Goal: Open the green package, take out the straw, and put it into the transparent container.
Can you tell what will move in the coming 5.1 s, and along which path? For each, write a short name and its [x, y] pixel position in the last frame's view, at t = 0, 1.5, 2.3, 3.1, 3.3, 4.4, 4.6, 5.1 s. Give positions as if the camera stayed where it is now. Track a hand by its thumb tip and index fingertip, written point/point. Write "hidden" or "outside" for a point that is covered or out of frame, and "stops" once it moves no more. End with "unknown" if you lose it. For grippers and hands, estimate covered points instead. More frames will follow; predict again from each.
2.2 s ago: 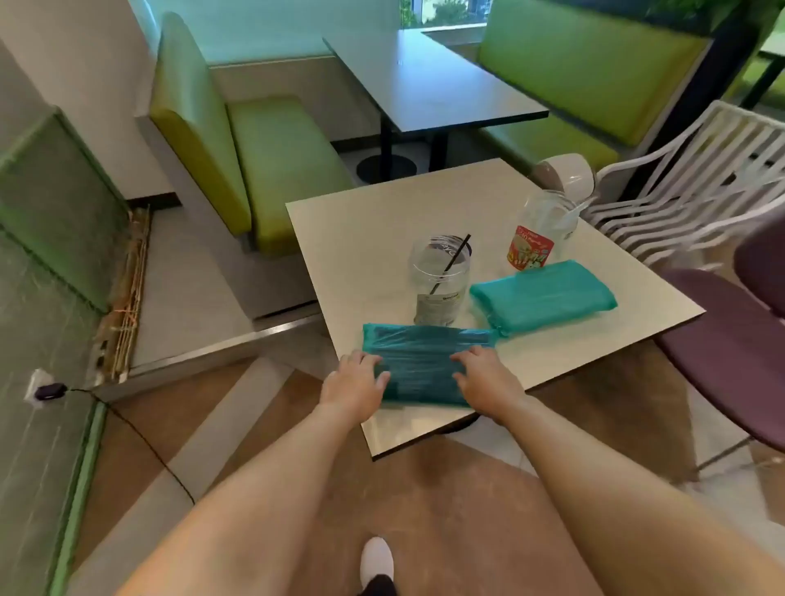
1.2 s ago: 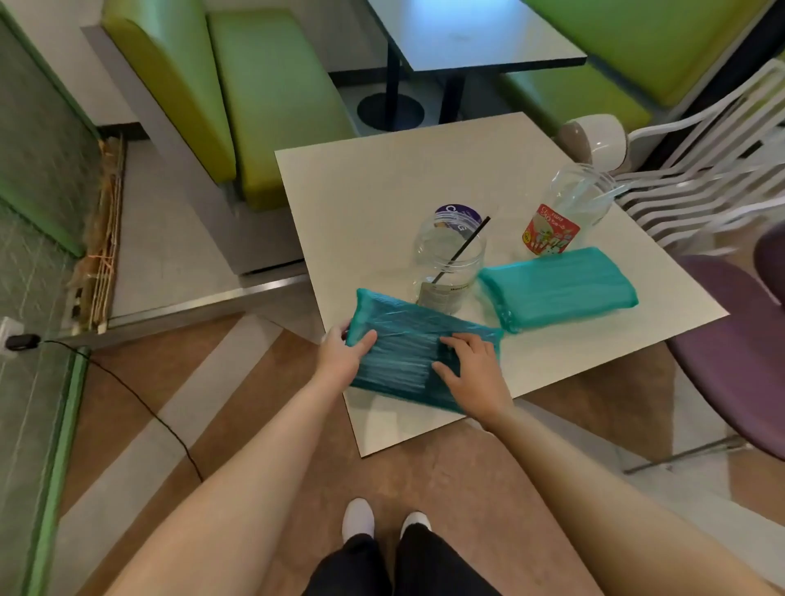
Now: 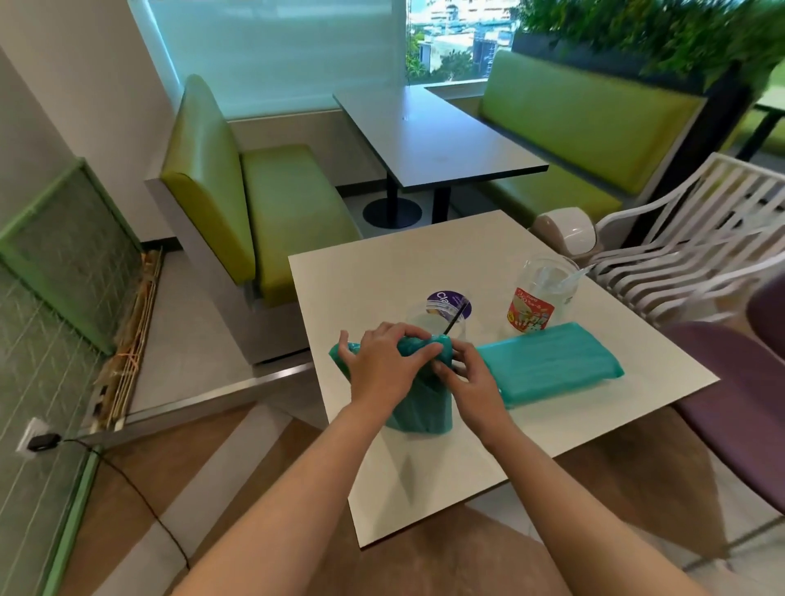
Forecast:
green plastic package of black straws: [415, 391] [410, 378] [412, 372] [379, 368] [382, 370] [402, 381] [402, 375] [401, 367]
left hand: [437, 336]/[425, 334] [345, 293]/[348, 297] [363, 316]/[361, 320] [368, 378]/[356, 337] [355, 383]/[358, 349] [384, 310]/[381, 312] [388, 303]/[380, 309] [371, 287]/[374, 293]
right hand: [434, 361]/[438, 343] [417, 347]/[429, 327] [420, 323]/[440, 317] [386, 309]/[412, 295] [382, 342]/[400, 314] [429, 324]/[434, 309] [435, 303]/[436, 307] [442, 291]/[436, 300]

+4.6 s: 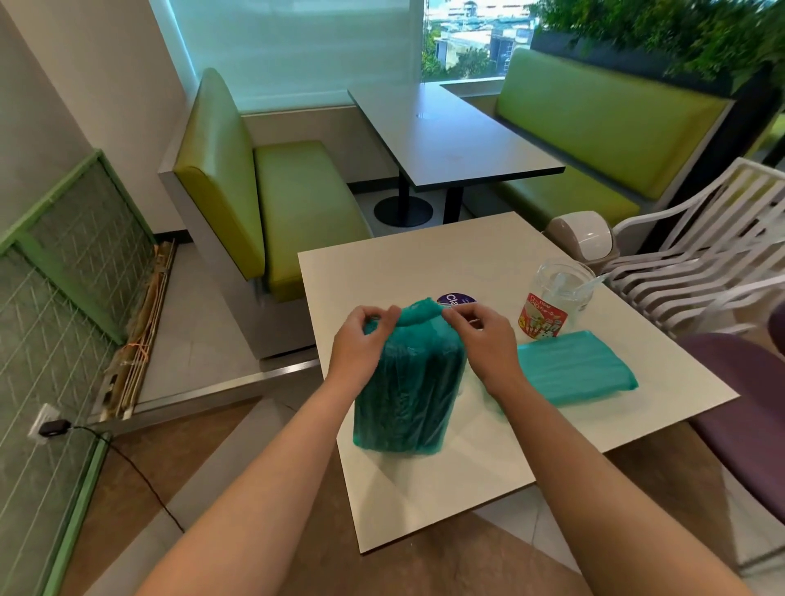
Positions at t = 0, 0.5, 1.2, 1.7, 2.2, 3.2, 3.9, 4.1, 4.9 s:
green plastic package of black straws: [408, 381] [408, 373] [406, 379] [406, 380] [406, 384] [396, 386] [395, 393] [394, 393] [391, 403]
left hand: [397, 307]/[388, 312] [380, 290]/[383, 296] [367, 306]/[392, 300] [387, 316]/[391, 304] [409, 337]/[394, 306] [389, 334]/[370, 321] [359, 343]/[368, 347] [357, 350]/[367, 342] [377, 400]/[362, 346]
right hand: [445, 308]/[446, 313] [453, 296]/[447, 306] [448, 318]/[418, 306] [429, 319]/[443, 344] [424, 329]/[429, 351] [441, 369]/[420, 322] [436, 382]/[414, 348] [430, 367]/[425, 345] [420, 395]/[420, 349]

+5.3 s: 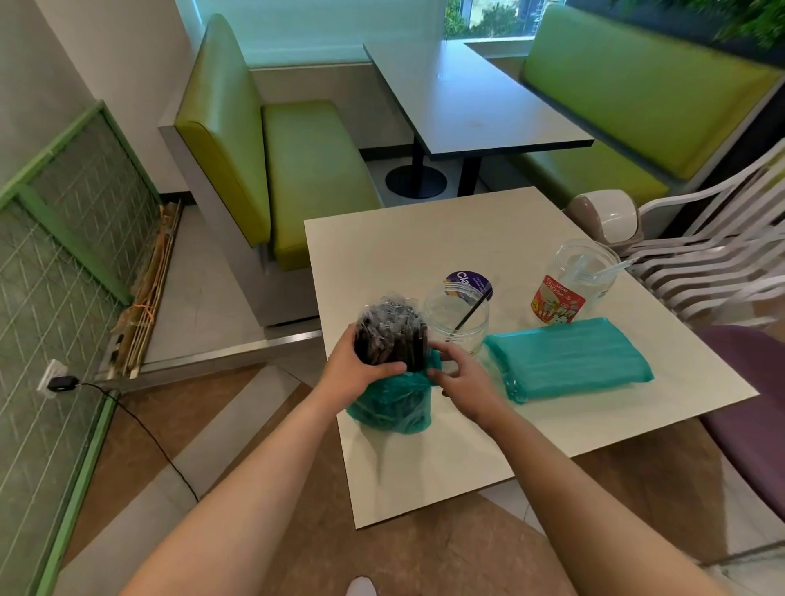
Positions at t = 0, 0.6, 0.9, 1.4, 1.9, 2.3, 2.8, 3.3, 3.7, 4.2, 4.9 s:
green plastic package of black straws: [392, 383] [393, 385] [380, 367] [372, 351] [370, 339] [385, 333] [388, 334] [390, 333] [392, 330] stops
bunch of wrapped black straws: hidden hidden hidden hidden [349, 258] [368, 238] [376, 211] [382, 204] [385, 212] [388, 196] [449, 227]
left hand: [408, 366]/[372, 321] [404, 394]/[369, 335] [390, 358]/[358, 311] [393, 348]/[359, 304] [385, 317]/[353, 292] [401, 311]/[363, 289] [399, 310]/[360, 287] [405, 314]/[366, 287] [417, 306]/[371, 282] [414, 297]/[368, 282] [414, 297]/[369, 283]
right hand: [429, 371]/[424, 342] [404, 364]/[414, 329] [409, 330]/[409, 317] [397, 322]/[402, 313] [403, 303]/[404, 296] [398, 300]/[408, 296] [423, 261]/[423, 267] [428, 258]/[435, 263] [422, 268]/[425, 267] [435, 258]/[429, 261] [490, 240]/[491, 250]

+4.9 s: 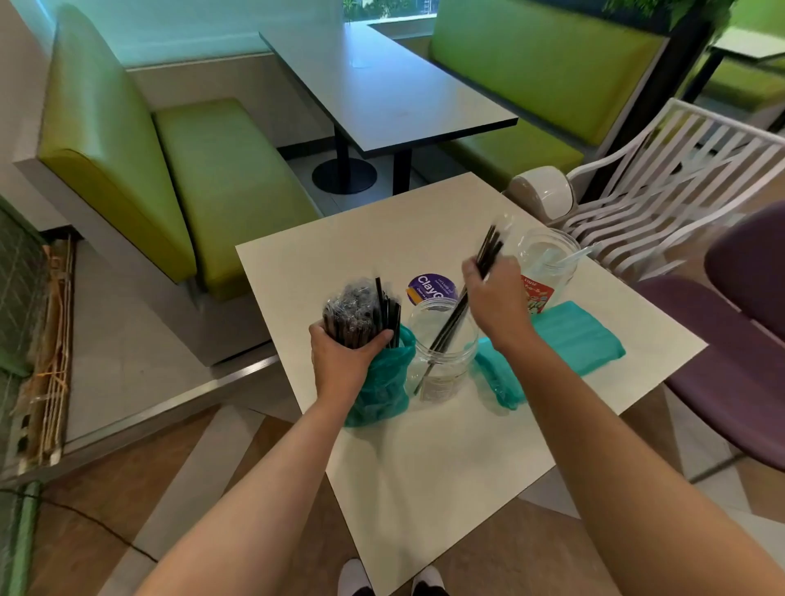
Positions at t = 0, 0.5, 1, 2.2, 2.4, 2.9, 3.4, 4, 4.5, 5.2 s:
bunch of wrapped black straws: [466, 292] [442, 328] [423, 325] [414, 311] [414, 311] [414, 311] [414, 311] hidden hidden hidden
bunch of wrapped black straws: hidden hidden hidden [394, 325] [393, 325] [408, 311] [455, 247] [438, 319] [425, 329] hidden
left hand: [392, 330]/[335, 321] [389, 333]/[335, 322] [388, 335]/[334, 321] [374, 336]/[334, 327] [372, 336]/[330, 328] [375, 334]/[330, 325] [378, 331]/[334, 323] [379, 332]/[333, 324] [376, 335]/[332, 327] [374, 347]/[330, 329]
right hand: [466, 256]/[467, 265] [443, 314]/[484, 282] [414, 289]/[435, 283] [382, 337]/[384, 303] [381, 327]/[385, 321] [402, 287]/[399, 299] [474, 190]/[469, 203] [426, 280]/[434, 291] [420, 310]/[437, 295] [378, 327]/[385, 313]

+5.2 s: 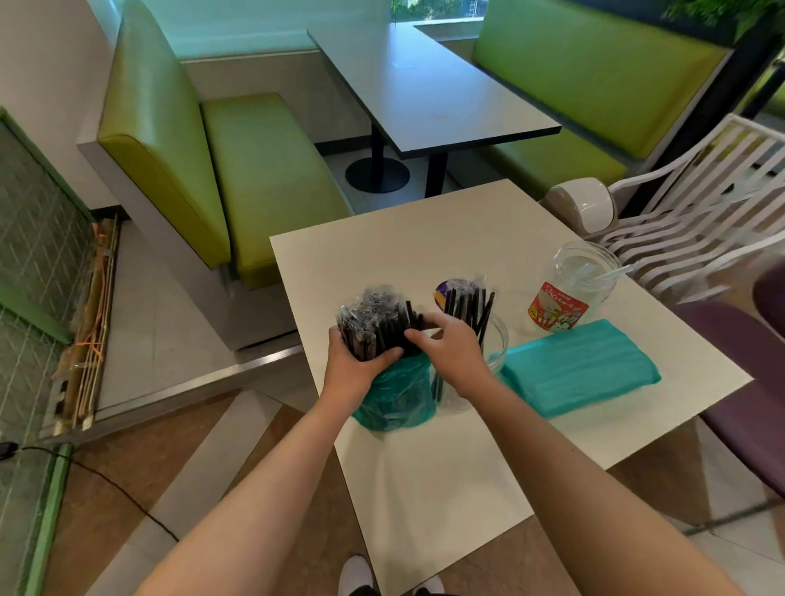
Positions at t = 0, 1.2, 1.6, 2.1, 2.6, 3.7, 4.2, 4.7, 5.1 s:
bunch of wrapped black straws: [416, 326] [425, 334] [435, 331] [445, 327] [510, 245] [452, 331] hidden hidden hidden
right hand: [407, 328]/[414, 315] [411, 335]/[417, 331] [416, 331]/[424, 312] [434, 310]/[429, 318] [530, 196]/[528, 204] [446, 323]/[475, 290] [414, 342]/[424, 318] [405, 338]/[417, 327] [412, 326]/[419, 313]

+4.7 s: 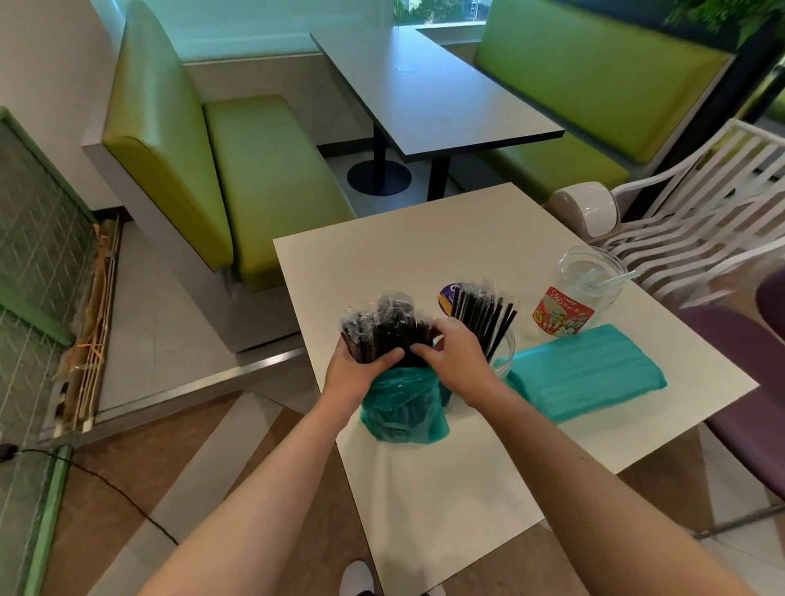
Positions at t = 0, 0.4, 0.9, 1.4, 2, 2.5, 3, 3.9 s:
bunch of wrapped black straws: [423, 337] [433, 334] [428, 335] [444, 326] [516, 262] [465, 334] hidden hidden
left hand: [403, 352]/[372, 333] [409, 348]/[374, 329] [419, 365]/[380, 331] [420, 351]/[377, 327] [420, 351]/[373, 326] [420, 382]/[374, 336] [419, 376]/[375, 333] [416, 375]/[375, 333]
right hand: [411, 343]/[424, 332] [419, 331]/[425, 318] [416, 335]/[419, 322] [436, 306]/[435, 307] [531, 213]/[529, 218] [454, 322]/[466, 317] [435, 314]/[460, 270] [454, 318]/[466, 273]

